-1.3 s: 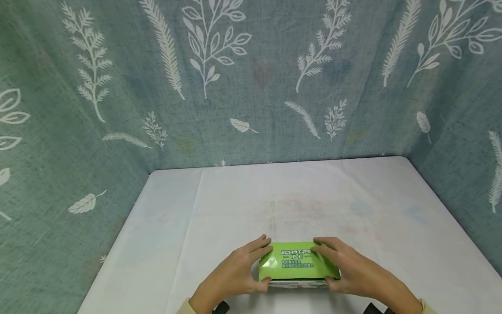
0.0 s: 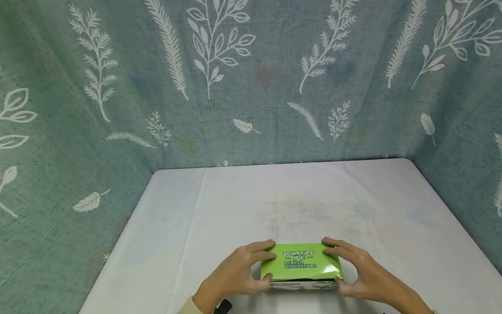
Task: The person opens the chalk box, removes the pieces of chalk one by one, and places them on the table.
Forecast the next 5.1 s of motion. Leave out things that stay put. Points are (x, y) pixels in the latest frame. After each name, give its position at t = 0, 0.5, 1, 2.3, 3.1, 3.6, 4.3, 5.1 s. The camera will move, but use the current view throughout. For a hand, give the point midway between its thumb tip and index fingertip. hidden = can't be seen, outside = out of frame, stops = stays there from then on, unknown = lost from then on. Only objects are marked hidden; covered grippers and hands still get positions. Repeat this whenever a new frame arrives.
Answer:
left hand: (265, 267) (268, 263) (269, 260) (265, 247) (271, 249) (259, 246) (243, 255) (264, 257)
right hand: (320, 266) (318, 265) (317, 261) (316, 250) (306, 252) (317, 242) (331, 253) (316, 256)

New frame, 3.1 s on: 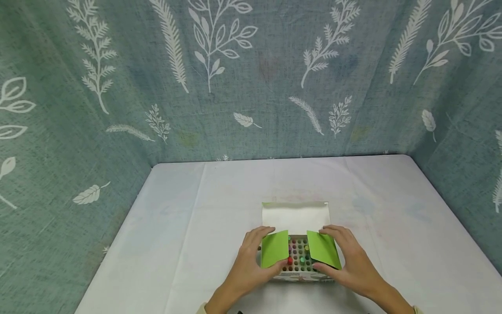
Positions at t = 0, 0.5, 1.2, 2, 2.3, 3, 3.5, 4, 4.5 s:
left hand: (271, 244) (260, 241) (244, 249) (264, 251) stops
right hand: (306, 246) (318, 237) (332, 247) (315, 250) (315, 251) (309, 265) stops

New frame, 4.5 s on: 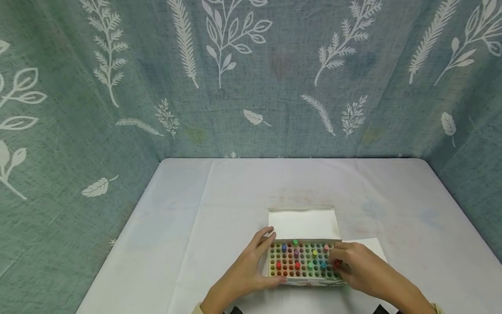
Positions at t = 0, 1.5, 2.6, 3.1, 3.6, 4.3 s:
red chalk stick: (337, 262) (355, 229) (365, 214) (365, 214) (362, 216) (362, 217)
right hand: (323, 270) (360, 232) (368, 214) (366, 214) (362, 214) (362, 216)

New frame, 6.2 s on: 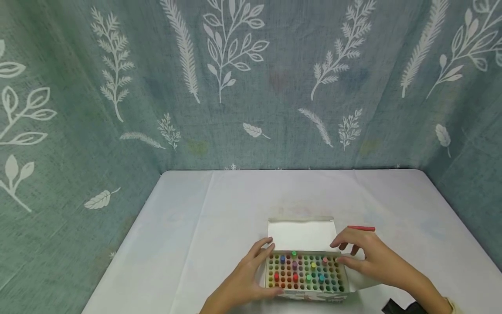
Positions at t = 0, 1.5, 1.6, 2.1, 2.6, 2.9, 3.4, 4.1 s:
pink chalk stick: (325, 260) hidden hidden hidden (325, 255) (326, 253) (332, 246) (344, 231)
right hand: (324, 254) (312, 265) (311, 265) (311, 264) (314, 257) (315, 254) (323, 245) (345, 229)

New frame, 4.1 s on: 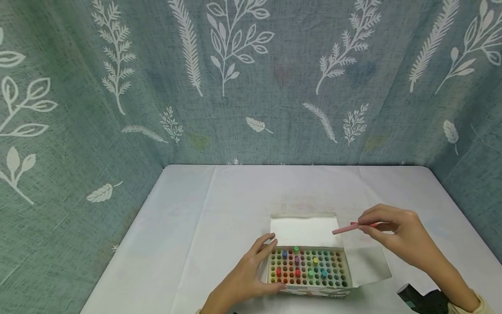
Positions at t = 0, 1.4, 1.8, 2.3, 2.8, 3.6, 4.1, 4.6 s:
pink chalk stick: (348, 229) (366, 226) (368, 227) (368, 230) (369, 233) stops
right hand: (350, 227) (370, 222) (372, 223) (371, 226) (370, 230) (370, 234) (370, 230) (369, 223)

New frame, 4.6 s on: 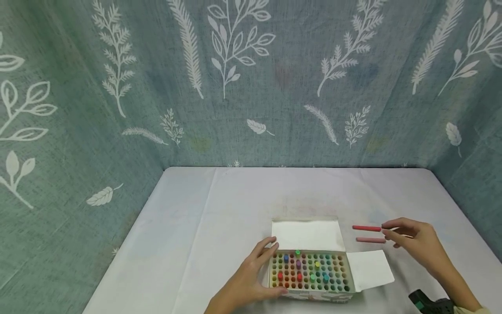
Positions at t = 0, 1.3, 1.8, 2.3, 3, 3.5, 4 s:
right hand: (371, 226) (339, 253) (325, 269) (311, 278) (313, 285) stops

